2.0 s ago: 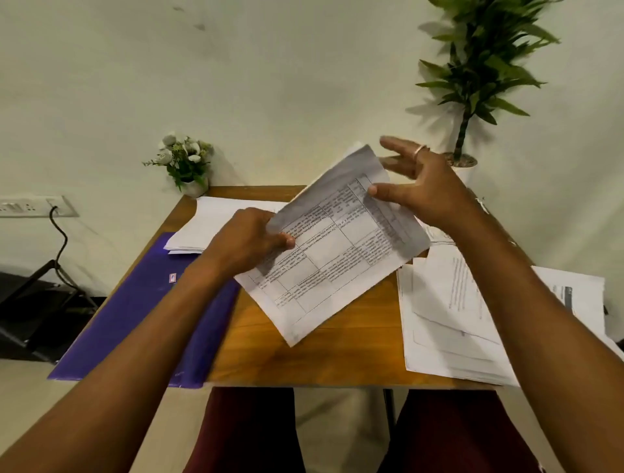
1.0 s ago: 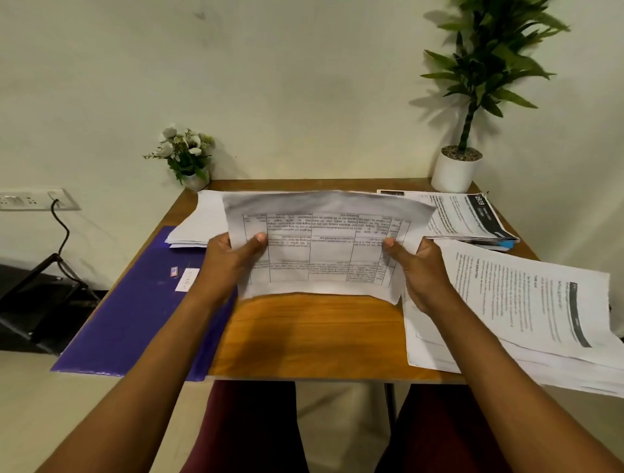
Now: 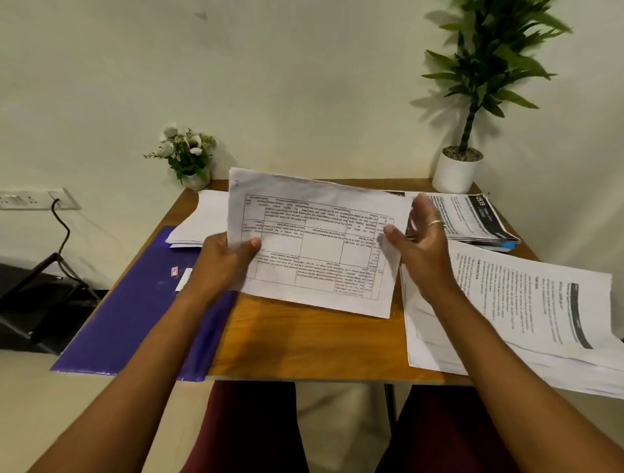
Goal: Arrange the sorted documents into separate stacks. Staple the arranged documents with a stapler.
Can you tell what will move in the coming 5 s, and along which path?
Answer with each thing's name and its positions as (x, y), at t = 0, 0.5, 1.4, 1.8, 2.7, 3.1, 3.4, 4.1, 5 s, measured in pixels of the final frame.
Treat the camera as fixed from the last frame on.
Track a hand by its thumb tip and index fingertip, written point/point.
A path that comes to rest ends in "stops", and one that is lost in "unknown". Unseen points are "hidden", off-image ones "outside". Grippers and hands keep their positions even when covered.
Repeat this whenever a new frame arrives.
paper stack with printed table: (318, 244) (334, 263) (334, 228) (337, 227) (339, 317) (340, 316) (341, 315) (341, 317) (345, 322)
small blue and silver stapler: (498, 247) (498, 247) (498, 247) (498, 247) (509, 238) (513, 235) (488, 231) (419, 220) (349, 218)
left hand: (258, 237)/(257, 234) (293, 218)/(295, 210) (298, 220)/(304, 221) (300, 216)/(304, 218) (314, 263)/(311, 264) (314, 262)/(313, 267) (314, 262)/(315, 269) (314, 262)/(312, 269) (313, 261)/(309, 264)
right hand: (385, 226)/(410, 197) (336, 210)/(348, 210) (376, 212)/(377, 205) (379, 212)/(380, 204) (483, 242)/(479, 239) (483, 248)/(481, 243) (498, 257)/(501, 247) (413, 211)/(419, 212) (350, 208)/(351, 214)

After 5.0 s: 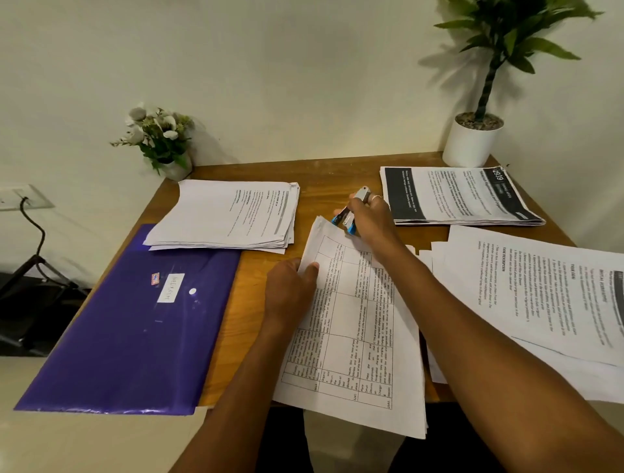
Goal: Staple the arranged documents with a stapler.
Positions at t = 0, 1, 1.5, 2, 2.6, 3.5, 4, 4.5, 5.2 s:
paper stack with printed table: (353, 327) (355, 325) (354, 325) (354, 326) (348, 317) (268, 345) (338, 316) (345, 283) (350, 283)
small blue and silver stapler: (353, 210) (337, 225) (347, 223) (345, 222) (372, 233) (344, 255) (354, 256) (344, 262) (332, 265)
left hand: (313, 260)/(308, 261) (315, 261)/(313, 266) (313, 260)/(312, 268) (313, 260)/(312, 269) (311, 261)/(309, 261) (224, 294)/(226, 304) (293, 270)/(296, 268) (303, 247)/(303, 253) (281, 249)/(269, 216)
right hand: (353, 195)/(354, 201) (335, 233)/(327, 224) (342, 223)/(332, 215) (341, 220)/(336, 217) (365, 219)/(371, 217) (335, 257)/(346, 257) (349, 252)/(353, 255) (343, 263)/(348, 251) (329, 274)/(332, 267)

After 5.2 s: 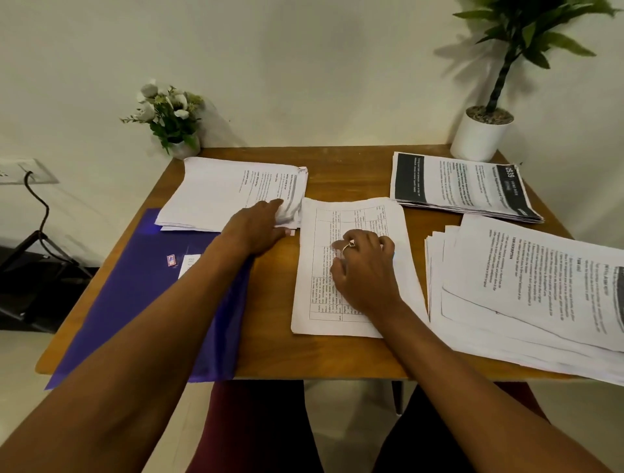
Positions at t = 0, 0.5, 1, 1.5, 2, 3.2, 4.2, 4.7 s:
small blue and silver stapler: (340, 250) (342, 253) (372, 259) (372, 259) (372, 259) (372, 259) hidden hidden
paper stack with gray header and short text: (236, 194) (235, 196) (272, 224) (317, 268) (347, 212) (305, 280) (337, 251) (351, 217)
left hand: (290, 232)/(279, 200) (267, 216)/(269, 203) (306, 203)/(302, 199) (342, 226)/(328, 213) (292, 187)/(299, 183) (274, 268)/(273, 261) (302, 225)/(301, 217) (314, 212)/(316, 207)
right hand: (337, 258)/(340, 251) (339, 256)/(340, 254) (282, 266)/(313, 217) (364, 249)/(371, 235) (377, 204)/(382, 179) (371, 331)/(359, 276) (383, 218)/(380, 213) (389, 218)/(397, 210)

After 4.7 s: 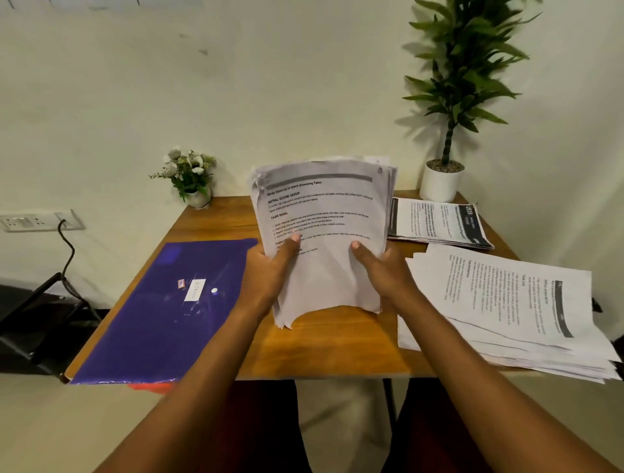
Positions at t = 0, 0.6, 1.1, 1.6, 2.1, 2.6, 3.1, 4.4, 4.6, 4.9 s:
paper stack with gray header and short text: (326, 239) (326, 235) (325, 235) (334, 240) (331, 237) (328, 242) (319, 231) (320, 265) stops
left hand: (296, 233)/(298, 230) (296, 281)/(291, 274) (295, 280)/(289, 274) (298, 282)/(293, 274) (296, 220)/(297, 219) (293, 249)/(288, 242) (292, 258)/(281, 239) (268, 276)/(263, 267) (254, 271)/(263, 264) (268, 266)/(270, 262)
right hand: (354, 239)/(360, 234) (359, 278)/(368, 274) (358, 277)/(370, 272) (363, 264)/(370, 258) (357, 218)/(363, 207) (353, 251)/(366, 238) (364, 251)/(373, 235) (361, 273)/(375, 258) (366, 274)/(378, 259) (369, 271)/(379, 256)

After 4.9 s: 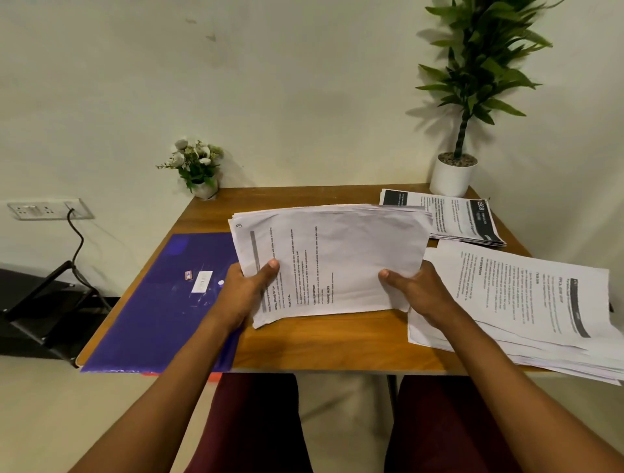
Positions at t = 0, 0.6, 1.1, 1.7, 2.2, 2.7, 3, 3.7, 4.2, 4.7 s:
paper stack with gray header and short text: (331, 261) (332, 264) (334, 267) (326, 244) (341, 228) (338, 230) (334, 222) (329, 230) (332, 255) (334, 250)
left hand: (277, 260)/(278, 256) (270, 262)/(274, 260) (284, 281)/(281, 268) (287, 233)/(278, 224) (285, 212)/(279, 211) (315, 246)/(304, 226) (304, 237)/(298, 223) (296, 253)/(292, 249) (294, 236)/(298, 228) (277, 241)/(278, 240)
right hand: (379, 267)/(389, 251) (383, 256)/(397, 243) (373, 286)/(389, 264) (365, 223)/(385, 166) (365, 234)/(366, 221) (367, 226)/(375, 211) (363, 222)/(372, 210) (357, 249)/(366, 231) (365, 216)/(357, 189) (388, 232)/(391, 223)

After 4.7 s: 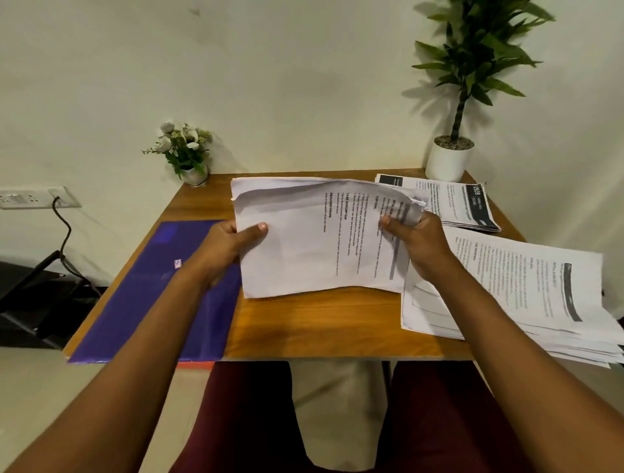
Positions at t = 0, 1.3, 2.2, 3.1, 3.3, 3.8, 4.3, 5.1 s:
paper stack with gray header and short text: (326, 237) (314, 250) (323, 236) (325, 208) (323, 210) (328, 222) (328, 215) (338, 252)
left hand: (266, 228)/(268, 227) (267, 267)/(264, 262) (260, 205)/(257, 188) (294, 213)/(283, 222) (287, 205)/(270, 235) (298, 226)/(285, 245) (301, 244)/(292, 237) (274, 229)/(268, 222)
right hand: (381, 218)/(384, 209) (365, 264)/(371, 252) (349, 213)/(357, 213) (356, 213)/(365, 210) (356, 214)/(363, 212) (357, 231)/(364, 231) (356, 244)/(360, 238) (392, 224)/(393, 206)

